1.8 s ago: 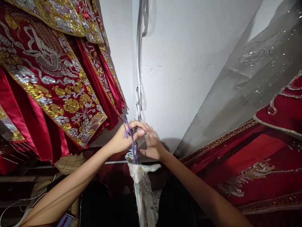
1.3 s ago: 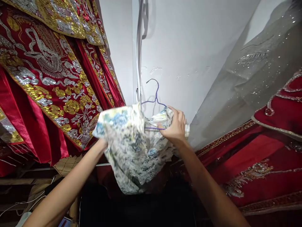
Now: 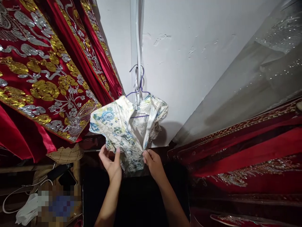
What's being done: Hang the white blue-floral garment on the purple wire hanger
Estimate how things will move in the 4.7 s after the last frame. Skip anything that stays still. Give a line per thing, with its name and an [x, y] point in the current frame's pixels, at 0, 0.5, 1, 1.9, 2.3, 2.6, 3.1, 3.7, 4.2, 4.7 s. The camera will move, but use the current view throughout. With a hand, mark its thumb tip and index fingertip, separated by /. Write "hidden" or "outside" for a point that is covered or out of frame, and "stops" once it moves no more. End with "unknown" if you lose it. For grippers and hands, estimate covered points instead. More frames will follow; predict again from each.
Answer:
white blue-floral garment: [130, 132] [143, 125] [139, 135] [143, 130] [151, 143] [148, 152] [136, 150] [138, 142] [150, 142] [148, 139]
purple wire hanger: [140, 99] [140, 99] [140, 99] [140, 99] [140, 99] [140, 99] [140, 99] [153, 103] [142, 99] [142, 99]
left hand: [120, 149]/[110, 144] [144, 153]/[144, 158] [135, 133]/[137, 123] [124, 143]/[126, 145] [141, 133]/[144, 133] [147, 131]/[152, 129] [111, 144]/[106, 149] [116, 108]/[125, 101] [113, 100]/[111, 100] [119, 109]/[116, 106]
right hand: [144, 151]/[144, 159] [148, 133]/[147, 140] [146, 112]/[144, 117] [150, 143]/[150, 152] [156, 142]/[152, 138] [146, 146]/[143, 141] [149, 120]/[144, 114] [166, 131]/[161, 116] [180, 117]/[179, 120] [198, 113]/[181, 115]

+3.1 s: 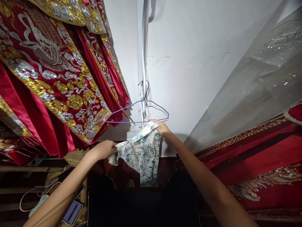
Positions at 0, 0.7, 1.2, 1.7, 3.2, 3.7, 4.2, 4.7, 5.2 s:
white blue-floral garment: [142, 154] [144, 146] [154, 146] [153, 144] [137, 137] [139, 139] [134, 137] [141, 134] [142, 139]
purple wire hanger: [143, 110] [156, 111] [147, 108] [147, 108] [142, 98] [140, 109] stops
left hand: [119, 148]/[115, 152] [125, 115]/[132, 109] [123, 108]/[120, 108] [127, 116]/[125, 113] [99, 127]/[108, 126] [129, 146]/[132, 143] [128, 156]/[121, 149] [144, 155]/[144, 157] [140, 120]/[141, 117]
right hand: [154, 127]/[149, 121] [169, 137]/[165, 122] [181, 124]/[181, 127] [199, 120]/[183, 123] [154, 111]/[161, 94] [145, 139]/[146, 146] [146, 151]/[147, 163] [146, 123]/[145, 128] [143, 120]/[141, 125]

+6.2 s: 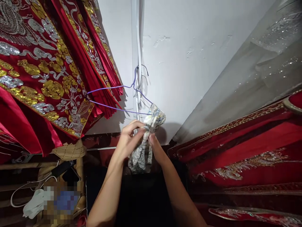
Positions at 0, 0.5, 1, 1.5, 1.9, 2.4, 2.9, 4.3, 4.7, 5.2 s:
white blue-floral garment: [144, 144] [140, 146] [136, 142] [134, 133] [140, 132] [149, 132] [146, 132] [134, 136] [139, 132] [132, 130]
purple wire hanger: [130, 99] [130, 99] [130, 99] [142, 101] [144, 101] [136, 95] [137, 95] [155, 100] [141, 97] [141, 97]
left hand: [142, 127]/[143, 130] [133, 143]/[127, 147] [109, 140]/[109, 142] [114, 113]/[113, 116] [117, 104]/[121, 103] [115, 96]/[113, 103] [116, 101]/[114, 107] [104, 110]/[114, 110] [127, 139]/[125, 131] [129, 145]/[131, 142]
right hand: [149, 135]/[141, 135] [142, 123]/[138, 116] [148, 121]/[144, 111] [154, 120]/[151, 115] [170, 113]/[177, 100] [176, 109]/[174, 111] [181, 107]/[167, 109] [158, 119]/[168, 95] [145, 126]/[143, 103] [137, 143]/[137, 149]

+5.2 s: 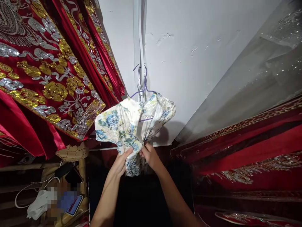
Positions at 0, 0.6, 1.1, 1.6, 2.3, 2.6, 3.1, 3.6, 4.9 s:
white blue-floral garment: [134, 131] [140, 127] [143, 128] [141, 132] [144, 129] [153, 135] [142, 155] [138, 144] [154, 138]
purple wire hanger: [144, 100] [144, 100] [144, 100] [144, 100] [144, 100] [144, 100] [144, 100] [144, 100] [144, 93]
left hand: [132, 147]/[134, 144] [143, 155]/[140, 148] [146, 153]/[147, 153] [143, 110]/[146, 106] [116, 132]/[118, 134] [135, 135]/[137, 139] [140, 135]/[144, 130] [122, 144]/[118, 152] [118, 98]/[119, 98]
right hand: [140, 145]/[141, 151] [142, 151]/[145, 158] [149, 112]/[147, 120] [148, 110]/[146, 118] [145, 142]/[145, 151] [151, 145]/[155, 155] [135, 153]/[133, 144] [148, 111]/[147, 115] unknown

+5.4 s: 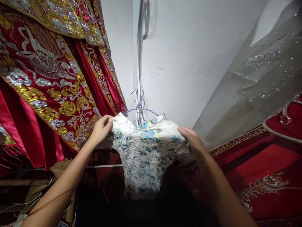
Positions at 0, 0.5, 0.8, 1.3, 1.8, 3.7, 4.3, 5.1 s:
white blue-floral garment: [145, 151] [142, 187] [126, 197] [125, 181] [134, 154] [139, 144] [138, 142] [132, 145]
purple wire hanger: [141, 113] [140, 136] [135, 159] [136, 146] [123, 123] [137, 119] stops
left hand: [113, 120]/[115, 118] [135, 132]/[135, 126] [134, 171]/[137, 157] [124, 159]/[131, 148] [115, 124]/[120, 116] [127, 162]/[128, 156] [140, 171]/[142, 173] [132, 128]/[135, 127]
right hand: [177, 124]/[171, 127] [161, 211]/[148, 187] outside/[118, 191] [155, 146]/[157, 139] [138, 134]/[138, 138] unknown

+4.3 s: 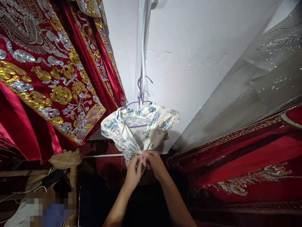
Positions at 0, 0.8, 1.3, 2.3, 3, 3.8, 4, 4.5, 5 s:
white blue-floral garment: [140, 134] [137, 137] [138, 136] [141, 161] [142, 151] [139, 156] [139, 155] [149, 147] [142, 147]
purple wire hanger: [140, 109] [140, 109] [140, 109] [140, 109] [140, 109] [145, 115] [145, 115] [137, 107] [139, 108]
left hand: [142, 162]/[144, 164] [137, 119]/[140, 118] [103, 139]/[104, 143] [125, 156]/[119, 166] [114, 141]/[118, 140] [119, 130]/[121, 132] [118, 117]/[121, 111] [110, 108]/[108, 106] [115, 114]/[116, 115]
right hand: [143, 148]/[141, 158] [140, 121]/[137, 130] [139, 150]/[139, 160] [150, 137]/[149, 134] [170, 126]/[165, 123] [162, 132]/[158, 131] [166, 137]/[158, 128] [180, 114]/[175, 119] [190, 115]/[176, 118]

